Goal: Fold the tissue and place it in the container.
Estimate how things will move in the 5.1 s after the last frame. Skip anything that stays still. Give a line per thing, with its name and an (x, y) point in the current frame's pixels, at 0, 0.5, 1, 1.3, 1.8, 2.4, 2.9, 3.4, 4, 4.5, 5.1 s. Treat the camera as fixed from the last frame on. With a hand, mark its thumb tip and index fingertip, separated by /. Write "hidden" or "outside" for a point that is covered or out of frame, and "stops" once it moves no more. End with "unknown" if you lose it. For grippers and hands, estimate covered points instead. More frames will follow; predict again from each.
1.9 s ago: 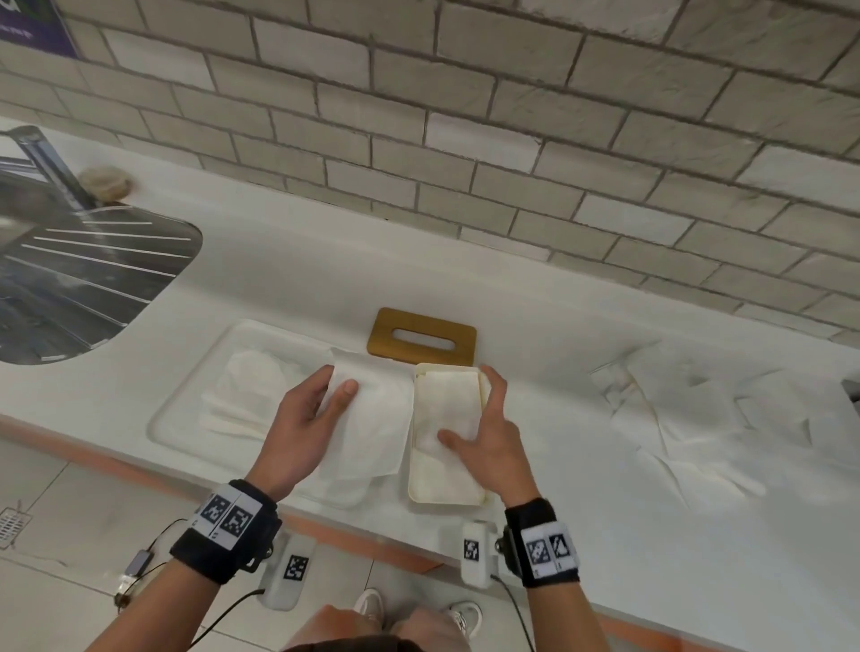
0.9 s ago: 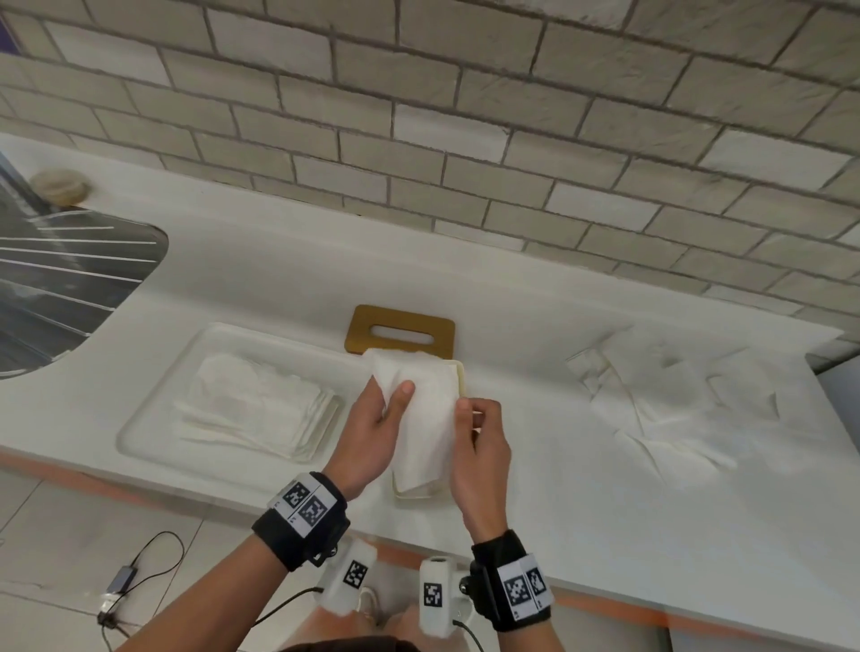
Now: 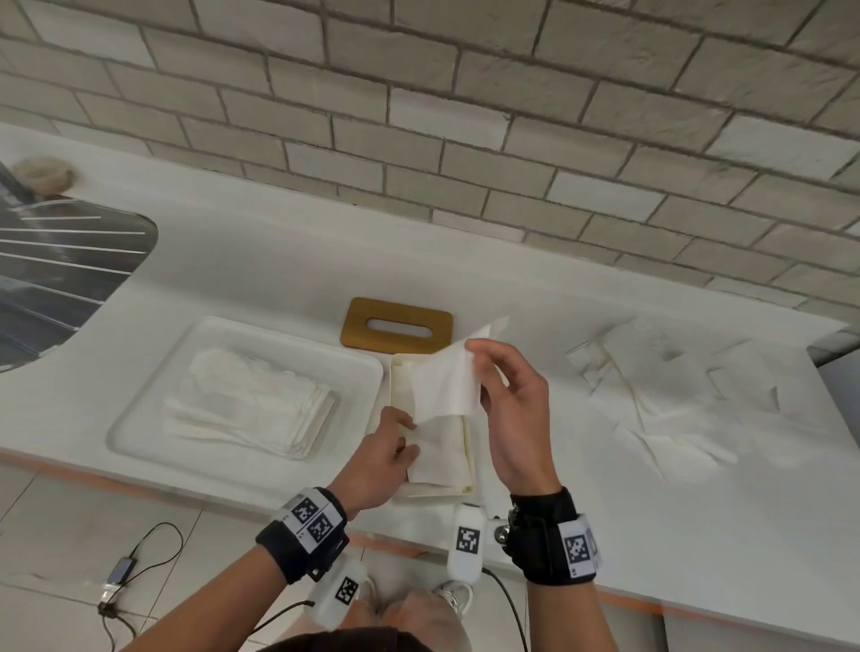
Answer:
white tissue: (441, 390) (424, 422) (425, 421) (441, 434) stops
pile of loose white tissues: (654, 397) (654, 397) (654, 397) (654, 397) (654, 397) (638, 394) (627, 430) (646, 442) stops
white tissue: hidden hidden hidden hidden hidden hidden (605, 420) (635, 400) (556, 397) (577, 395) (551, 412)
white tissue: hidden hidden hidden hidden hidden hidden hidden hidden hidden (715, 391) (594, 398)
left hand: (414, 445)/(416, 426) (373, 407)/(378, 403) (432, 391)/(444, 382) (430, 452)/(456, 396) (482, 407)/(483, 376) (587, 465)/(586, 455) (584, 420)/(553, 401) (634, 392)/(613, 375) (564, 385)/(544, 379) (576, 376)/(585, 380) (553, 377)/(564, 373)
right hand: (483, 361)/(470, 351) (445, 435)/(445, 413) (422, 446)/(423, 439) (388, 501)/(409, 499) (536, 439)/(531, 439) (644, 407)/(648, 380) (627, 455)/(635, 420) (647, 400)/(658, 415) (577, 416)/(597, 393) (693, 378)/(680, 359) (586, 376)/(593, 351)

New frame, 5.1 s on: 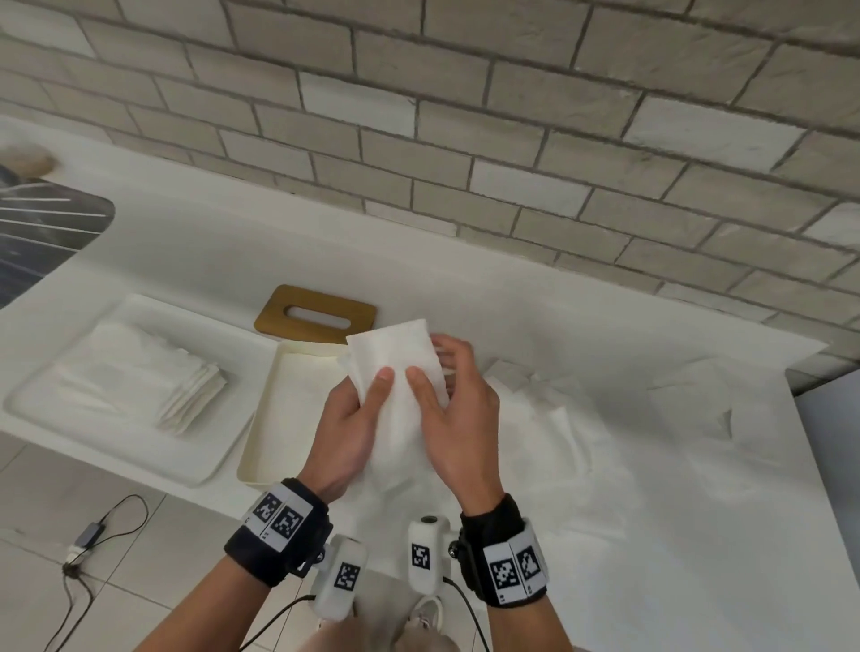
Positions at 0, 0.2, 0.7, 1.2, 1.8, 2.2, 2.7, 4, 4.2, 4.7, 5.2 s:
white tissue: (374, 403) (323, 396) hidden hidden hidden hidden hidden hidden hidden hidden hidden
white tissue: (399, 390) (354, 382) (292, 409) (309, 415) (299, 435) (299, 435) (299, 435) (299, 435) (299, 435) hidden hidden
white tissue: hidden hidden hidden hidden hidden (750, 523) (393, 581) outside outside (93, 395) (209, 423)
white tissue: hidden hidden hidden hidden hidden (528, 457) (373, 371) (178, 389) (189, 374) (281, 399) hidden
left hand: (379, 366)/(403, 364) (334, 348)/(356, 345) (274, 352)/(276, 324) (322, 442)/(329, 379) (498, 436)/(484, 402) (502, 422)/(492, 404) (336, 325)/(309, 286) (177, 351)/(177, 344) (194, 330)/(194, 323) (288, 334)/(286, 328) (317, 441)/(336, 393)
right hand: (416, 367)/(432, 343) (373, 381)/(411, 342) (310, 453)/(316, 421) (407, 431)/(397, 410) (571, 442)/(571, 426) (675, 454)/(667, 454) (436, 432)/(416, 414) (226, 348)/(245, 350) (236, 336)/(264, 324) (309, 418)/(307, 398) (331, 420)/(333, 401)

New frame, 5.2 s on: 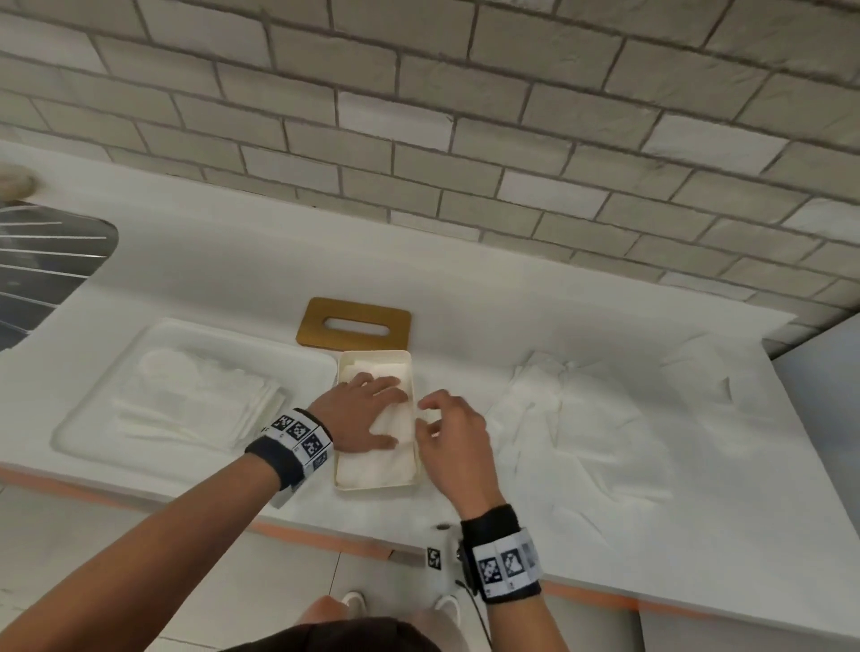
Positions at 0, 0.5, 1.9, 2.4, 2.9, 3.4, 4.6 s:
white tissue: (379, 428) (478, 428) (478, 428) (478, 428) hidden hidden hidden
white tissue: hidden hidden (504, 406) (408, 411) (369, 414) (371, 430) (373, 467)
white tissue: hidden hidden (490, 392) (376, 386) (264, 361) (295, 365) (371, 375)
left hand: (396, 443)/(401, 396) (507, 415)/(504, 393) (496, 337)/(497, 364) (390, 353)/(395, 354) (277, 320)/(270, 315) (316, 337)/(306, 333) (380, 331)/(370, 327)
right hand: (420, 420)/(418, 402) (599, 447)/(564, 425) (516, 399)/(511, 381) (427, 359)/(436, 389) (381, 361)/(396, 347) (412, 423)/(394, 393) (405, 397)/(411, 394)

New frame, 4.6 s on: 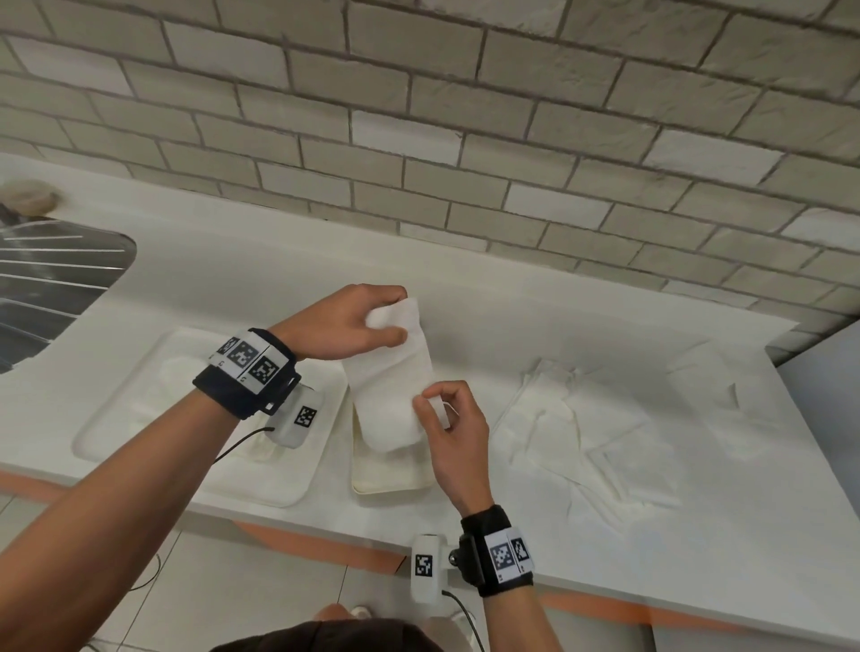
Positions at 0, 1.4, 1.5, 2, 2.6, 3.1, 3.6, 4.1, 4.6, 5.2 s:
white tissue: (391, 376) (399, 424) (399, 424) (399, 424) (399, 424) (399, 424) (399, 424) hidden hidden hidden
white tissue: hidden hidden hidden hidden (658, 381) (534, 396) (444, 379) (381, 413) hidden hidden
white tissue: hidden hidden hidden (672, 525) (800, 486) (563, 393) (452, 372) (385, 410) (396, 423) (413, 419)
left hand: (400, 335)/(390, 331) (484, 405)/(472, 391) (545, 419)/(533, 409) (651, 465)/(629, 431) (651, 382)/(653, 364) (512, 365)/(531, 363) (432, 348)/(441, 325) (363, 380)/(352, 354) (390, 490)/(412, 398) (564, 450)/(534, 420)
right hand: (422, 399)/(428, 397) (625, 448)/(645, 440) (617, 472)/(652, 454) (664, 544)/(643, 527) (717, 459)/(742, 458) (549, 354)/(552, 362) (450, 321)/(463, 294) (412, 434)/(406, 420) (414, 454)/(410, 443) (590, 430)/(637, 427)

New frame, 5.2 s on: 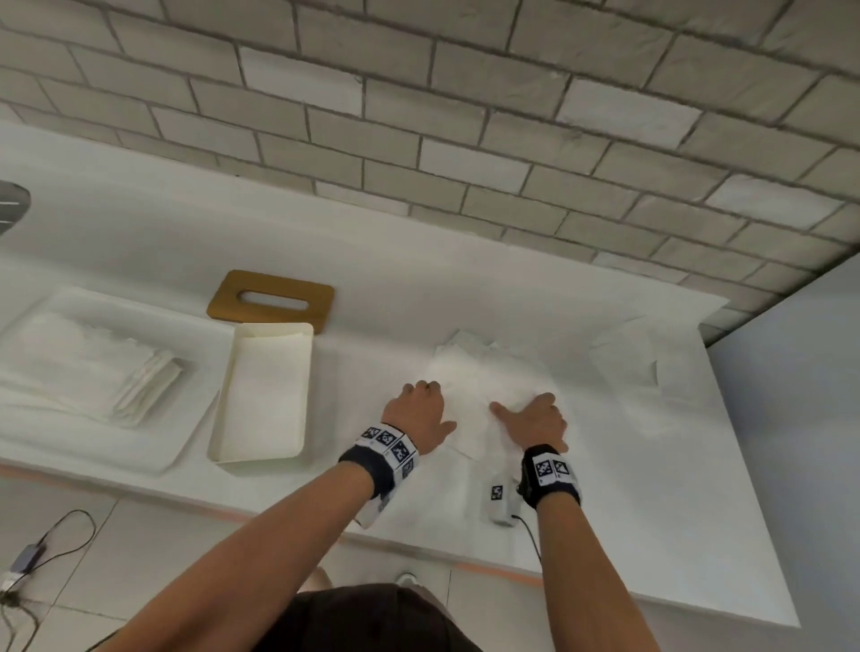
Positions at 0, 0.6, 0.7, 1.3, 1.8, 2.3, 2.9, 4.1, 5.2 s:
white tissue: hidden (530, 382) (515, 376) (378, 352) (240, 386) (241, 397) (267, 394) (267, 405) (267, 405)
white tissue: hidden (452, 392) (450, 391) (366, 363) (239, 392) hidden hidden hidden hidden
white tissue: hidden hidden hidden hidden hidden hidden hidden (542, 385) (569, 395)
left hand: (452, 423)/(430, 392) (435, 366)/(446, 349) (429, 355)/(449, 359) (393, 328)/(390, 318) (243, 321)/(234, 290) (267, 377)/(280, 367) (234, 416)/(304, 358) (518, 395)/(507, 413) (479, 348)/(481, 337)
right hand: (491, 403)/(544, 401) (526, 387)/(549, 335) (513, 382)/(529, 331) (378, 370)/(391, 329) (283, 406)/(280, 376) (275, 413)/(281, 386) (209, 481)/(228, 454) (546, 393)/(555, 378) (577, 375)/(576, 369)

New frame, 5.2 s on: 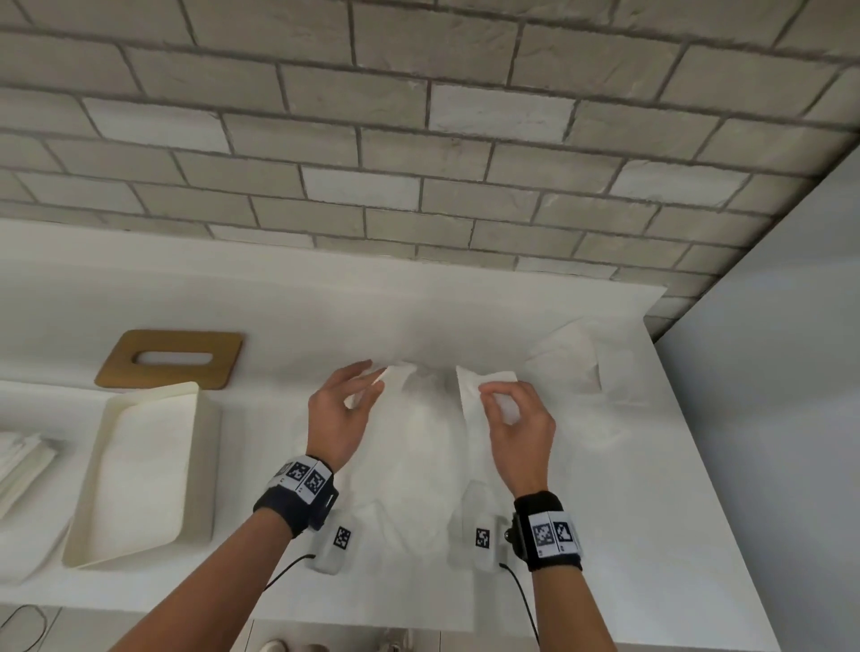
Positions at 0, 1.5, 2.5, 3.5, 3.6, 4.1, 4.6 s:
white tissue: (481, 423) (309, 378) outside (115, 458) (115, 458) (24, 553) hidden
white tissue: (400, 430) (298, 385) outside outside outside (46, 430) (120, 479)
left hand: (380, 383)/(382, 370) (308, 351)/(305, 350) outside outside outside (20, 403)/(27, 368) (126, 469)/(139, 438)
right hand: (488, 399)/(483, 393) (303, 374)/(327, 306) outside (117, 562)/(89, 541) (109, 567)/(82, 549) (66, 460)/(75, 444) (120, 511)/(135, 473)

